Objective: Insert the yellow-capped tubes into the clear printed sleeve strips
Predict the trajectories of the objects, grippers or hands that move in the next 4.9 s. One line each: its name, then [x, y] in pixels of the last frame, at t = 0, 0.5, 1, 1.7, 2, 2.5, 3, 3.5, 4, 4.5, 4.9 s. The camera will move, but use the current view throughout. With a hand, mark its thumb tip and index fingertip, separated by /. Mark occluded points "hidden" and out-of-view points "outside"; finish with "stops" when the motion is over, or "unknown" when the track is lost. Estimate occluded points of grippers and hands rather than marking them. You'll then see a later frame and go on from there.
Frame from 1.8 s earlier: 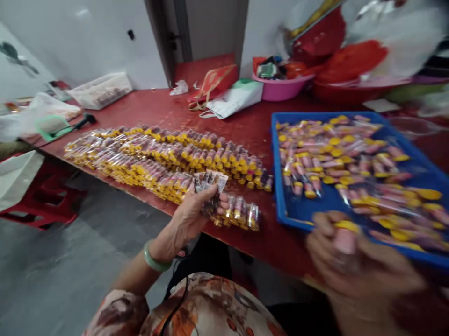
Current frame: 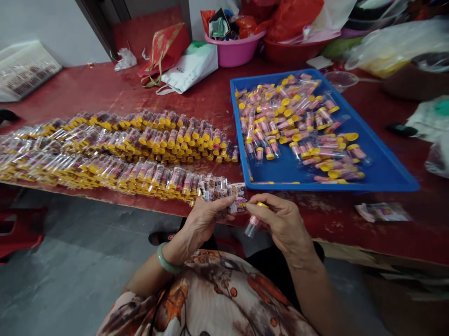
bunch of clear printed sleeves: [223, 197] [216, 198] [213, 201] [216, 207] [215, 209] [216, 211] [215, 204] [215, 209] [217, 212] stops
yellow-capped pink tube: [255, 220] [263, 225] [252, 227] [247, 232] [253, 229] [255, 232] [262, 239] [263, 242] [257, 244] [253, 241] [254, 238]
left hand: [237, 196]/[233, 196] [230, 194]/[226, 195] [228, 199]/[226, 200] [227, 200]/[225, 201] [227, 199]/[226, 203] [230, 204]/[230, 208] [226, 203]/[225, 202] [230, 204]/[229, 205] [231, 209]/[232, 211] [233, 213]/[232, 215] [234, 213]/[234, 214]
right hand: [249, 205]/[250, 206] [264, 231]/[269, 222] [247, 231]/[256, 225] [244, 237]/[241, 235] [249, 233]/[257, 228] [251, 233]/[259, 232] [259, 240]/[269, 239] [258, 244]/[270, 243] [253, 247]/[263, 250] [247, 245]/[257, 245] [251, 242]/[255, 245]

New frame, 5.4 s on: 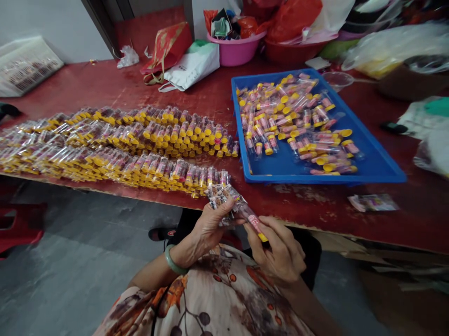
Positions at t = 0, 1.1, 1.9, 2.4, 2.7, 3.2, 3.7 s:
bunch of clear printed sleeves: [224, 201] [226, 202] [238, 207] [240, 213] [240, 214] [236, 209] [224, 211]
yellow-capped pink tube: [254, 222] [253, 225] [258, 224] [260, 217] [259, 216] [254, 211] [243, 212]
left hand: [235, 199]/[234, 199] [243, 206]/[239, 205] [254, 211]/[252, 209] [264, 228]/[259, 221] [265, 230]/[261, 221] [259, 221]/[257, 222] [246, 218]/[245, 217]
right hand: [250, 227]/[258, 224] [249, 230]/[259, 227] [264, 244]/[270, 232] [269, 234]/[274, 225] [269, 236]/[273, 231] [264, 233]/[264, 230] [250, 230]/[246, 229]

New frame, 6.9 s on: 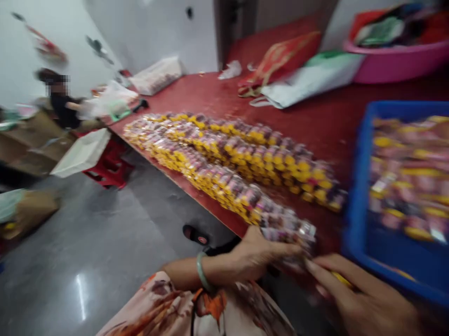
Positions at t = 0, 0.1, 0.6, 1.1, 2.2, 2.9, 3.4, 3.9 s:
bunch of clear printed sleeves: [282, 235] [286, 232] [302, 243] [311, 252] [314, 260] [326, 280] stops
yellow-capped pink tube: [333, 285] [333, 290] [380, 323] outside [355, 305] [374, 326] [373, 319] [372, 317]
left hand: [311, 254]/[301, 239] [315, 253]/[307, 246] [333, 262]/[318, 246] [352, 272]/[333, 266] [356, 294]/[346, 283] [376, 331]/[358, 311] [374, 331]/[358, 314] [376, 332]/[358, 315]
right hand: [314, 269]/[312, 272] [315, 265]/[320, 280] [359, 287]/[360, 299] outside outside outside outside unknown

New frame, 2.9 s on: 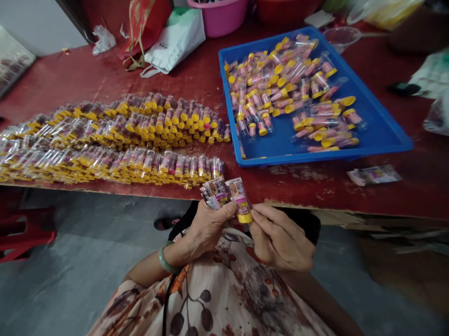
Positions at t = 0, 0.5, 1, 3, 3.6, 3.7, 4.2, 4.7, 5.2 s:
bunch of clear printed sleeves: [216, 194] [218, 195] [219, 196] [195, 168] [230, 173] [232, 177] [235, 182] [246, 181] [239, 180]
yellow-capped pink tube: hidden hidden hidden hidden [273, 203] [271, 201] [275, 200] [290, 199] [293, 206]
left hand: [238, 203]/[236, 199] [240, 204]/[238, 200] [241, 203]/[239, 200] [197, 159]/[205, 165] [249, 180]/[242, 174] [253, 186]/[247, 178] [256, 190]/[252, 185] [263, 185]/[255, 188] [256, 179]/[248, 186]

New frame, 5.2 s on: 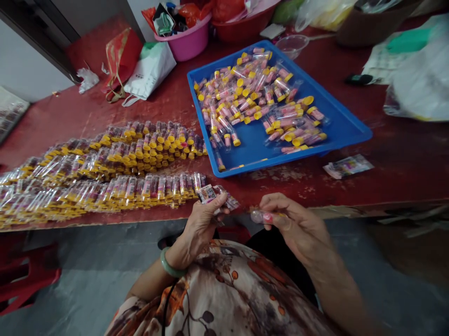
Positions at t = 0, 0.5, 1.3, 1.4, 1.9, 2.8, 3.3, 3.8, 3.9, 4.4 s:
bunch of clear printed sleeves: [214, 197] [216, 205] [213, 205] [212, 204] [220, 214] [217, 216] [215, 217] [124, 173] [111, 152] [92, 156]
yellow-capped pink tube: [265, 217] [259, 223] [244, 222] [244, 224] [243, 218] [237, 216] [233, 213] [137, 165] [124, 146] hidden
left hand: [227, 195]/[224, 201] [230, 200]/[227, 206] [229, 207]/[229, 212] [228, 207]/[229, 211] [240, 223]/[242, 221] [240, 225]/[237, 229] [235, 224]/[236, 223] [146, 173]/[145, 174] [131, 160]/[125, 162] [120, 150]/[124, 164]
right hand: [269, 215]/[264, 211] [254, 224]/[258, 215] [237, 229]/[240, 223] [237, 235]/[241, 219] [242, 233]/[256, 215] [251, 234]/[246, 229] [244, 231]/[240, 229] [231, 220]/[225, 223] [231, 220]/[223, 224] [244, 152]/[245, 154]

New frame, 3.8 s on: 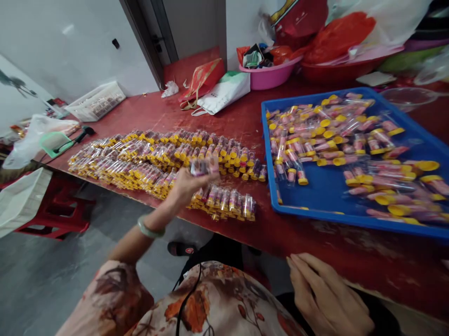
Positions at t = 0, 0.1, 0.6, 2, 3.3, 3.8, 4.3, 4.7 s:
bunch of clear printed sleeves: [200, 168] [191, 147] [182, 146] [311, 225] [299, 223] [298, 226] [295, 224] [294, 224]
yellow-capped pink tube: [213, 165] [202, 145] hidden hidden hidden hidden hidden hidden
yellow-capped pink tube: hidden hidden hidden [367, 252] [360, 285] [353, 284] [353, 281] [339, 266]
left hand: [220, 175]/[215, 175] [203, 158]/[196, 158] [204, 148]/[198, 160] [345, 242]/[329, 236] [328, 232]/[313, 230] [329, 232]/[312, 234] [329, 233]/[313, 237] [329, 239]/[312, 237]
right hand: [294, 259]/[289, 259] [292, 259]/[286, 259] [325, 192]/[323, 194] [342, 246]/[351, 247] [345, 282]/[369, 280] [334, 283]/[367, 279] [334, 281]/[364, 275] [325, 281]/[354, 271]

